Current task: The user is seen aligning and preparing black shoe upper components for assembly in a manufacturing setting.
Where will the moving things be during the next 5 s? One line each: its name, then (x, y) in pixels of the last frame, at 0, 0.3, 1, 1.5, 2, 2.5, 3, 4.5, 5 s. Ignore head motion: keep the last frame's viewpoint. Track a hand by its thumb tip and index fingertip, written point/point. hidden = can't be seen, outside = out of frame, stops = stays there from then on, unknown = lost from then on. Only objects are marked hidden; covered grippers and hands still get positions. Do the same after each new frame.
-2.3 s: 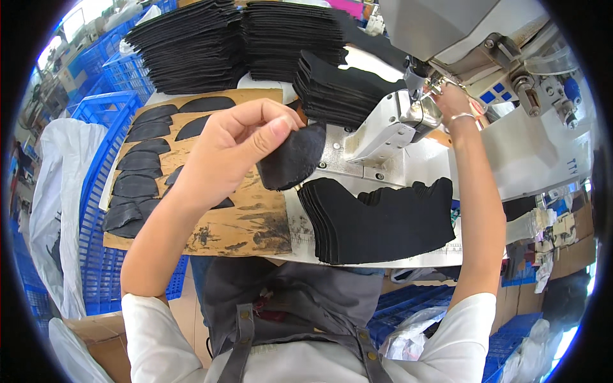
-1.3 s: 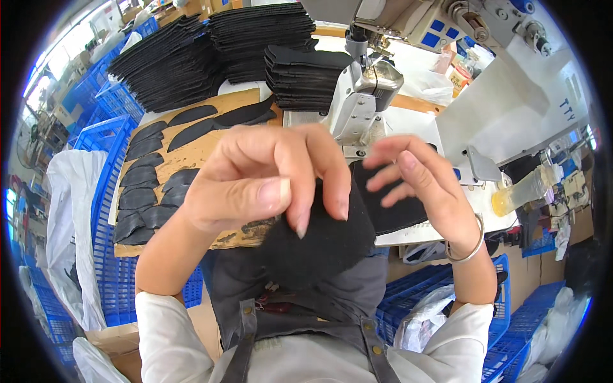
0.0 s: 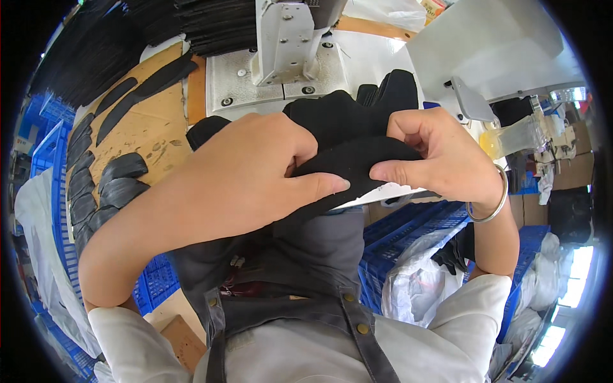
small black half-moon piece: (356, 168) (357, 166) (356, 167) (348, 172) (343, 172) (373, 165) (393, 169) (250, 124) hidden
large black shoe upper panel: (337, 124) (337, 124) (337, 124) (337, 124) (337, 124) (337, 124) (337, 124) (252, 92) outside
left hand: (337, 189)/(265, 177) (327, 183)/(265, 173) (328, 190)/(279, 178) (303, 188)/(265, 179) (300, 205)/(268, 180) (336, 250)/(363, 143) (352, 251)/(386, 157) (150, 166)/(179, 81) outside
right hand: (374, 175)/(422, 157) (379, 177)/(428, 157) (380, 180)/(422, 158) (371, 195)/(417, 156) (371, 194)/(418, 153) (395, 161)/(425, 160) (402, 157)/(417, 160) (432, 173)/(408, 104) (385, 206)/(371, 183)

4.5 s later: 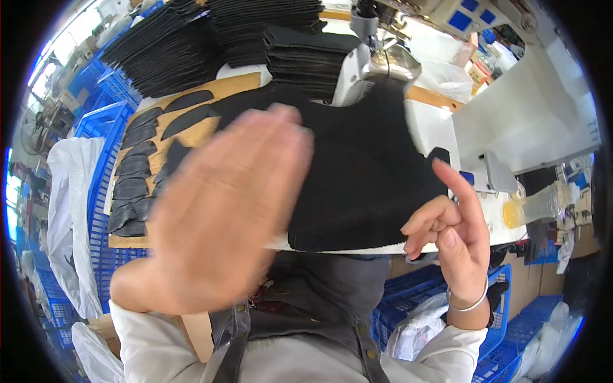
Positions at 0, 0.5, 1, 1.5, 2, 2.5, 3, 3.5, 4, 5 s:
small black half-moon piece: (187, 121) (187, 121) (187, 121) (187, 121) (199, 127) (211, 134) (219, 145) (184, 135) (204, 158) (352, 207)
small black half-moon piece: hidden hidden hidden hidden hidden (231, 127) (244, 122) (210, 140) (232, 143) (227, 147)
small black half-moon piece: hidden hidden hidden hidden hidden (256, 117) (261, 110) (270, 126) (270, 143) (271, 145)
large black shoe upper panel: (330, 148) (334, 42) (304, 42) stops
left hand: (250, 185)/(291, 132) (325, 48)/(324, 22) (269, 86)/(265, 84) (237, 90)/(234, 89) (206, 78)/(207, 110) (154, 109)/(154, 120) (229, 127)/(227, 119) (183, 120)/(188, 124) (183, 128)/(207, 137) (362, 186)/(394, 130)
right hand: (448, 231)/(441, 177) (410, 254)/(403, 234) (376, 204)/(364, 186) (283, 127)/(300, 114) (230, 121)/(239, 118) (273, 113)/(285, 115) (275, 111)/(281, 119) (309, 126)/(311, 129) (289, 134)/(304, 135) (410, 199)/(434, 141)

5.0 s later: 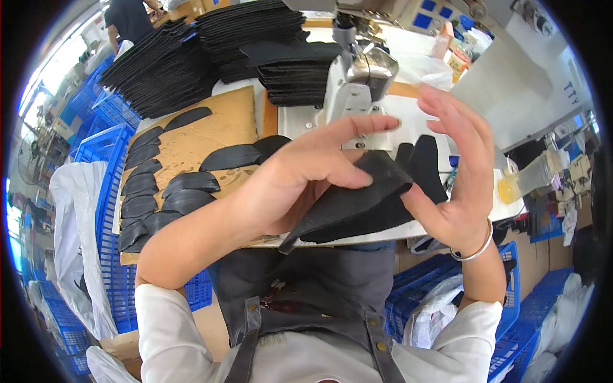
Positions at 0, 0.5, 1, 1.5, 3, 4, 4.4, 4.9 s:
small black half-moon piece: (354, 196) (388, 210) (385, 211) (382, 214) (401, 213) (399, 214) (379, 203) hidden
large black shoe upper panel: (383, 218) (383, 218) (383, 218) (383, 218) (383, 218) (388, 173) (371, 171) (313, 50)
left hand: (362, 166)/(383, 121) (375, 211)/(363, 206) (368, 209)/(350, 198) (364, 222)/(349, 200) unknown
right hand: (404, 177)/(415, 122) (412, 200)/(416, 190) (404, 208)/(415, 200) (402, 209)/(417, 199) (416, 205)/(435, 202) (426, 210)/(449, 188) (430, 215)/(440, 146) (404, 228)/(395, 199)

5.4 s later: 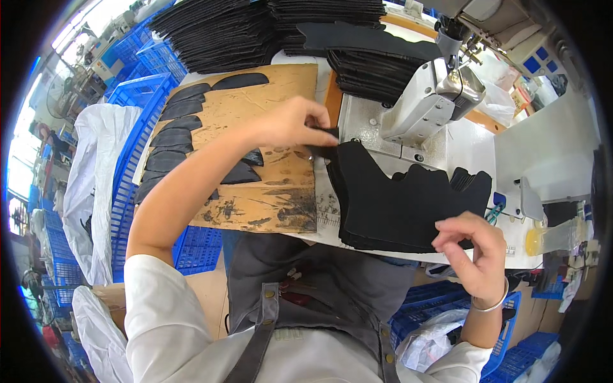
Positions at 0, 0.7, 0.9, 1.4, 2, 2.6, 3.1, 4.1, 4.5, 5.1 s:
small black half-moon piece: (324, 137) (239, 117) (195, 107) (268, 155) (422, 227) (423, 225) (423, 226) (447, 229) (440, 231) hidden
small black half-moon piece: (302, 138) (274, 136) (280, 138) (282, 90) stops
large black shoe upper panel: (407, 211) (407, 211) (407, 211) (407, 211) (407, 211) (407, 211) (407, 211) (407, 211) (407, 211) (419, 194)
left hand: (333, 140)/(321, 134) (228, 100)/(228, 103) (192, 93)/(201, 96) (256, 138)/(241, 122) (412, 229)/(393, 210) (405, 232)/(396, 207) (405, 231)/(399, 205) (392, 257)/(436, 207) (384, 284)/(434, 235) unknown
right hand: (444, 242)/(440, 223) (289, 135)/(289, 124) (296, 146)/(284, 127) (324, 108)/(294, 99) (439, 233)/(444, 221) (439, 234)/(447, 224) (435, 238)/(450, 219) (428, 240)/(445, 216) (454, 235)/(471, 235) (457, 235)/(473, 221)

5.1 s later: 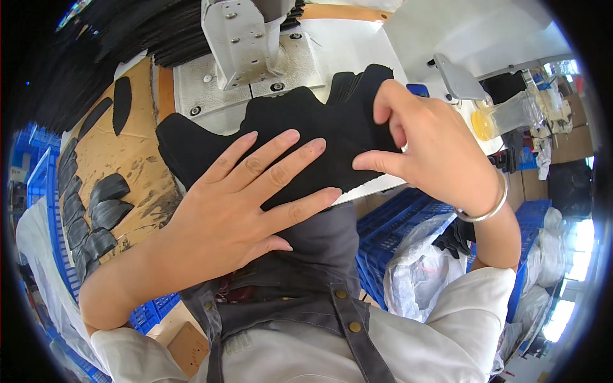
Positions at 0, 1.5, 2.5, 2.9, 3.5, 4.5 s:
small black half-moon piece: (122, 104) (122, 104) (122, 104) (123, 102) (104, 107) (319, 165)
large black shoe upper panel: (297, 129) (91, 9) outside stops
right hand: (365, 159)/(380, 132) (400, 110)/(385, 82) outside (383, 2)/outside (211, 141)/(209, 87) (333, 185)/(338, 149)

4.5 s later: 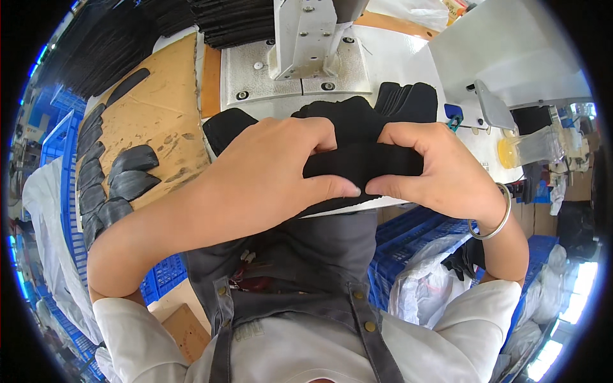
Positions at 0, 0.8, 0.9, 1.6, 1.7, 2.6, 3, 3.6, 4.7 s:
small black half-moon piece: (364, 168) (362, 175) (359, 175) (355, 178) (372, 175) (383, 179) (379, 180) hidden hidden
small black half-moon piece: (127, 85) (127, 85) (127, 85) (127, 85) (127, 85) (127, 85) (127, 85) hidden (136, 61)
large black shoe upper panel: (350, 126) (350, 126) (350, 126) (350, 126) (350, 126) (350, 126) (351, 138) (158, 70) outside
left hand: (343, 184)/(313, 162) (333, 188)/(299, 163) (325, 187)/(288, 167) (296, 208)/(303, 140) (318, 233)/(363, 132) (320, 252)/(382, 202) (316, 249)/(382, 203) (82, 146)/(98, 58) (129, 69)/(128, 59)
right hand: (375, 189)/(382, 155) (373, 192)/(392, 160) (376, 192)/(398, 160) (378, 190)/(399, 159) (374, 190)/(395, 159) (405, 178)/(425, 172) (410, 181)/(447, 171) (447, 180)/(449, 100) (392, 211)/(378, 190)

